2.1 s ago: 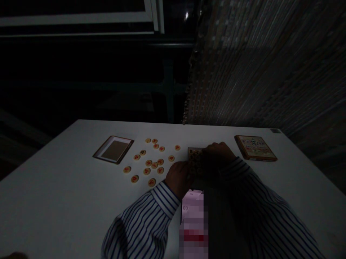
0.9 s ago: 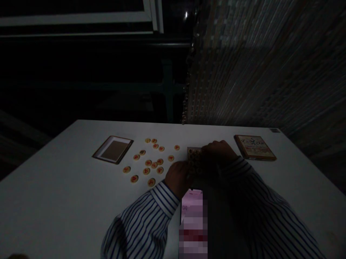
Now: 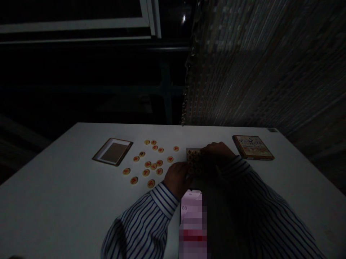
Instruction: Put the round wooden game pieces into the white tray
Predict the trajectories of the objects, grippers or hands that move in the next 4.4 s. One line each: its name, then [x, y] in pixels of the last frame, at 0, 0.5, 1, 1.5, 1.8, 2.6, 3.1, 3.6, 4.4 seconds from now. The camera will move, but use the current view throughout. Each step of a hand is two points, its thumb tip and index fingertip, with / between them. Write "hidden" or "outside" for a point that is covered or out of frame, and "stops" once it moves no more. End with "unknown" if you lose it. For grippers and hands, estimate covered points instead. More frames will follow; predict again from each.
left hand: [192, 175]/[192, 166] [192, 175]/[192, 165] [191, 175]/[192, 165] [191, 173]/[190, 165] [183, 169]/[182, 161] [142, 155]/[141, 150] [144, 158]/[142, 151] [143, 155]/[143, 151] [143, 152]/[143, 149]
right hand: [205, 154]/[205, 153] [205, 154]/[204, 154] [205, 155]/[205, 155] [207, 142]/[205, 140] [209, 139]/[206, 136] [173, 147]/[171, 145] [153, 158]/[152, 156] stops

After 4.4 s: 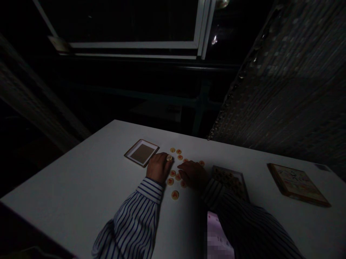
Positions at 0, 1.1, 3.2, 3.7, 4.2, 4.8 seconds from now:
round wooden game piece with dark character: [169, 158] [191, 169] [217, 181] [221, 180] [221, 178] [221, 177]
left hand: [171, 161]/[170, 156] [193, 172]/[190, 164] [223, 184]/[214, 181] [219, 179]/[214, 179] [218, 177]/[217, 176] [218, 177]/[217, 175]
right hand: [180, 171]/[178, 169] [213, 167]/[207, 164] unknown

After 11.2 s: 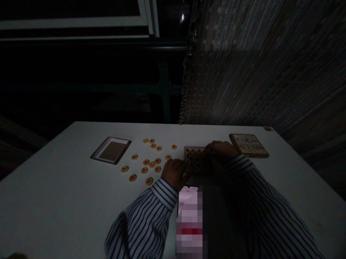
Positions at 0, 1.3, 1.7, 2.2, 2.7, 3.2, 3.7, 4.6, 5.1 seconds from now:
right hand: [208, 152]/[207, 150] [211, 167]/[213, 167] [208, 165]/[210, 165] [206, 166]/[208, 165] [207, 165]/[209, 164] [211, 165]/[212, 164] [212, 169]/[213, 167] [215, 174]/[211, 158] [212, 171]/[204, 158]

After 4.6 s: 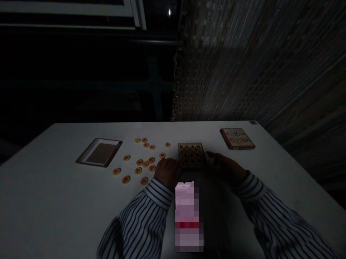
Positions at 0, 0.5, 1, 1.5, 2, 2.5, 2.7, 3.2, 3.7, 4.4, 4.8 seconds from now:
left hand: [180, 171]/[180, 164] [180, 169]/[181, 162] [177, 167]/[179, 161] [177, 166]/[179, 160] [169, 161]/[168, 154] [145, 161]/[143, 156] [139, 167]/[137, 161] [143, 184]/[141, 178] [146, 186]/[144, 178] stops
right hand: [209, 168]/[204, 153] [206, 165]/[198, 154] [202, 164]/[194, 155] [203, 163]/[197, 154] [208, 162]/[207, 151] [215, 157]/[211, 152] [211, 160]/[206, 155] [181, 171]/[176, 167] [157, 174]/[153, 171] [158, 175]/[154, 174] [158, 176]/[154, 174]

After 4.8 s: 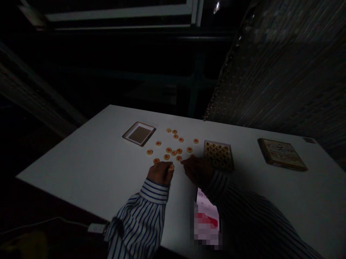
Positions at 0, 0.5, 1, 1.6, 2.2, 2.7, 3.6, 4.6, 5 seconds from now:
round wooden game piece with red character: [171, 168] [171, 168] [173, 167] [183, 162] [197, 157] [205, 155] [215, 155] [216, 159] [211, 160]
left hand: [172, 170]/[172, 164] [174, 171]/[171, 163] [176, 170]/[173, 162] [186, 165]/[184, 157] [199, 161]/[199, 152] [207, 159]/[207, 150] [217, 158]/[217, 150] [218, 163]/[218, 153] [216, 161]/[214, 152]
right hand: [185, 167]/[181, 164] [185, 166]/[181, 163] [188, 165]/[183, 161] [204, 160]/[199, 158] [218, 157]/[213, 155] [224, 157]/[219, 155] [234, 156]/[228, 153] [222, 160]/[217, 157] [222, 156]/[219, 155]

